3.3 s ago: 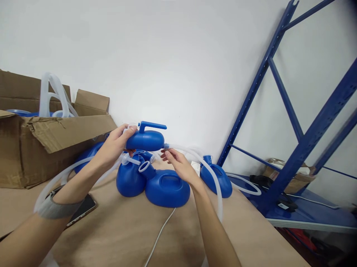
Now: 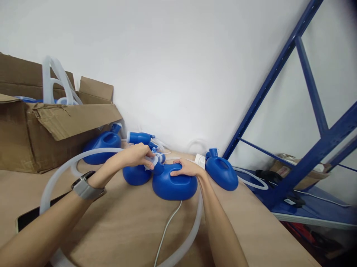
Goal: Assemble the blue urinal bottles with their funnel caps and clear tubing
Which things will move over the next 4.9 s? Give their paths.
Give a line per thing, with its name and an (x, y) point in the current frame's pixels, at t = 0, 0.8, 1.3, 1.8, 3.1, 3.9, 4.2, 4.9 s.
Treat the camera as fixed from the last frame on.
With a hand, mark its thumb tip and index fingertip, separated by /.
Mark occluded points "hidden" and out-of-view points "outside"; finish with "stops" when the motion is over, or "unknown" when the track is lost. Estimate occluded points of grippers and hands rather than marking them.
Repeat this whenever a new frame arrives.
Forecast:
clear tube with end cap: (173, 260) (164, 264) (150, 262) (143, 257) (143, 250) (141, 250) (144, 249) (145, 249)
left hand: (154, 166)/(149, 165) (159, 168)/(153, 158) (160, 167)/(159, 151) (160, 166)/(147, 160) (163, 166)/(153, 156) (161, 166)/(154, 160) (160, 166)/(157, 158) (165, 158)/(165, 161)
right hand: (169, 175)/(172, 172) (168, 171)/(171, 169) (168, 171)/(172, 168) (170, 170)/(170, 166) (169, 171)/(172, 169) (169, 170)/(172, 168) (169, 170)/(172, 169) (166, 165)/(172, 168)

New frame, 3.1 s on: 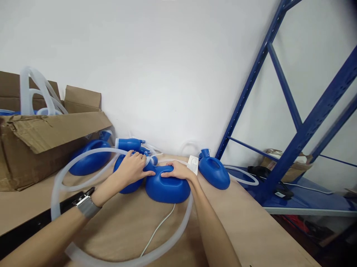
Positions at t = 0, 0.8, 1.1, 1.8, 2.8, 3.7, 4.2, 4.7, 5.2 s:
blue urinal bottle: (168, 185) (168, 184) (168, 184) (167, 185) (168, 186) (202, 140) (220, 132) (222, 128) (207, 135)
blue funnel cup with handle: hidden hidden hidden hidden hidden (156, 172) (156, 172) (157, 173) (147, 168)
clear tube with end cap: (134, 263) (131, 262) (125, 261) (124, 259) (136, 258) (159, 93) (182, 92) (191, 103) (168, 103)
left hand: (154, 171)/(143, 161) (152, 171)/(144, 166) (151, 171)/(147, 163) (155, 163)/(156, 166) (154, 157)/(155, 156) (150, 151)/(152, 142) (156, 162)/(157, 148) (160, 187)/(159, 157) (146, 176)/(146, 163)
right hand: (160, 176)/(164, 173) (160, 174)/(164, 172) (160, 175)/(164, 173) (157, 169)/(164, 172) (157, 162)/(166, 167) (215, 133)/(221, 129) (238, 132)/(246, 129) (242, 131)/(250, 129) (222, 133)/(226, 128)

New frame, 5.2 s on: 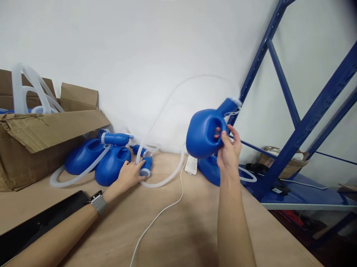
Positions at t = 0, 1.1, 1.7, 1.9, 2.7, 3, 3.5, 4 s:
blue urinal bottle: (207, 133) (168, 155) (171, 157) stops
blue urinal bottle: (210, 170) (210, 170) (210, 170) (211, 170) (220, 170) (245, 141) (201, 139) (185, 168)
blue funnel cup with handle: (146, 166) (150, 155) stops
clear tube with end cap: (167, 100) (160, 110) (171, 126) stops
clear tube with end cap: (254, 179) (254, 179) (254, 179) (254, 179) (225, 118) (211, 89) (157, 62) hidden
white plastic ring: hidden hidden hidden hidden (218, 143) (264, 94) (205, 82) (154, 138)
left hand: (145, 175)/(145, 161) (150, 160)/(143, 153) (151, 160)/(147, 150) (153, 163)/(152, 154) (161, 182)/(167, 170) (161, 180)/(166, 170) (154, 155)/(152, 140) (154, 145)/(157, 132)
right hand: (221, 131)/(226, 126) (174, 156)/(175, 151) (203, 151)/(206, 149) (222, 165)/(227, 164) (226, 158)/(232, 162) (264, 136)/(267, 142) (225, 134)/(226, 137) (189, 159)/(197, 161)

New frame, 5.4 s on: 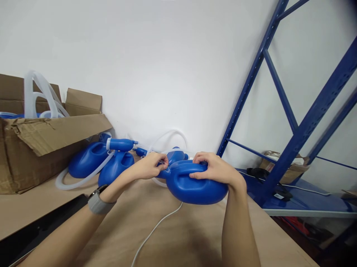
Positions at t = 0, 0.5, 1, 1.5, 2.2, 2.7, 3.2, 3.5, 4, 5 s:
blue urinal bottle: (197, 182) (203, 182) (207, 183) (205, 186) (194, 184) (184, 190) (197, 180) (199, 173) (213, 197) (159, 191)
clear tube with end cap: hidden (138, 186) (124, 178) (149, 222) stops
white plastic ring: hidden (160, 168) (183, 139) (166, 166) (163, 159) (151, 159) (162, 166) (159, 167) (141, 185) hidden
left hand: (168, 167)/(168, 169) (165, 150)/(159, 151) (147, 141)/(142, 141) (165, 166)/(164, 170) (169, 161)/(154, 163) (161, 163)/(145, 161) (169, 175)/(160, 172) (164, 175)/(155, 172) (137, 192)/(140, 186) (143, 159)/(141, 160)
right hand: (189, 175)/(195, 171) (198, 175)/(205, 172) (211, 167)/(215, 173) (203, 175)/(207, 173) (194, 172)/(197, 171) (185, 174)/(191, 173) (201, 165)/(199, 164) (211, 162)/(204, 160) (211, 182)/(207, 175) (160, 178)/(155, 171)

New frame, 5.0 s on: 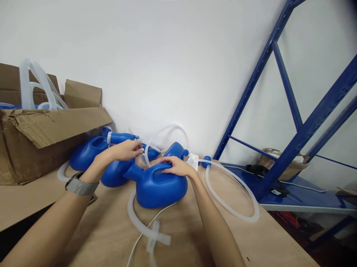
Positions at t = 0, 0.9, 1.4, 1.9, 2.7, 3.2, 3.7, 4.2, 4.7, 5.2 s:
blue urinal bottle: (161, 185) (152, 189) stops
blue funnel cup with handle: (206, 162) (207, 163) (191, 156) (183, 138) (189, 193) (201, 204) (199, 199) (179, 160) (167, 158) (189, 149)
clear tube with end cap: (254, 217) (258, 212) (221, 155) (214, 137) (270, 212) (284, 229) (279, 226) (265, 211) (269, 195) (263, 204)
translucent lid with loop: hidden hidden (175, 157) (168, 137) (179, 177) (187, 191) (187, 185) (169, 145) (157, 143) (144, 141)
left hand: (144, 153)/(142, 155) (150, 162)/(146, 162) (172, 209)/(172, 211) (176, 159)/(172, 161) (174, 149)/(177, 152) (183, 168)/(179, 162) (185, 178)/(184, 170) (174, 147)/(172, 140) (160, 138)/(160, 148) (148, 125)/(145, 130)
right hand: (160, 172)/(156, 165) (208, 164)/(208, 166) (223, 156)/(217, 152) (216, 141)/(209, 134) (169, 167)/(166, 141) (195, 178)/(193, 160) (188, 195)/(182, 183) (175, 180)/(183, 132) (165, 174)/(163, 146) (187, 164)/(185, 140)

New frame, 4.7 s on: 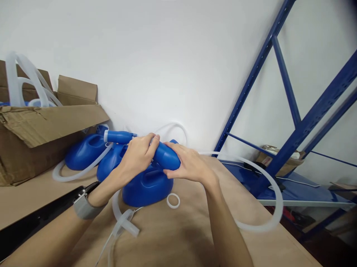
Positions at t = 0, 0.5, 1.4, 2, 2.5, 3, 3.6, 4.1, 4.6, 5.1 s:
blue funnel cup with handle: (166, 156) (188, 147) (197, 169) (195, 173) (196, 175) (207, 163) (195, 129) (179, 136) (178, 131) (177, 131)
clear tube with end cap: (278, 197) (266, 203) (298, 204) (274, 203) (277, 200) (267, 213) (260, 212) (249, 210) (260, 215) (261, 218)
translucent lid with loop: (155, 141) (142, 138) (192, 211) stops
white plastic ring: hidden (178, 136) (181, 160) (178, 166) (178, 170) (177, 202) (168, 207) stops
left hand: (159, 136)/(159, 146) (146, 122)/(142, 128) (183, 177)/(178, 172) (184, 168)/(176, 168) (188, 179)/(174, 178) (172, 214)/(168, 211) (186, 168)/(185, 164) (184, 167)/(176, 172) (181, 158)/(172, 161) (180, 154)/(173, 158)
right hand: (164, 172)/(161, 144) (186, 162)/(184, 138) (196, 181)/(188, 162) (198, 185)/(185, 164) (198, 188)/(185, 168) (209, 173)/(198, 155) (197, 134)/(184, 127) (190, 136)/(159, 142) (177, 135)/(169, 134) (183, 127)/(164, 139)

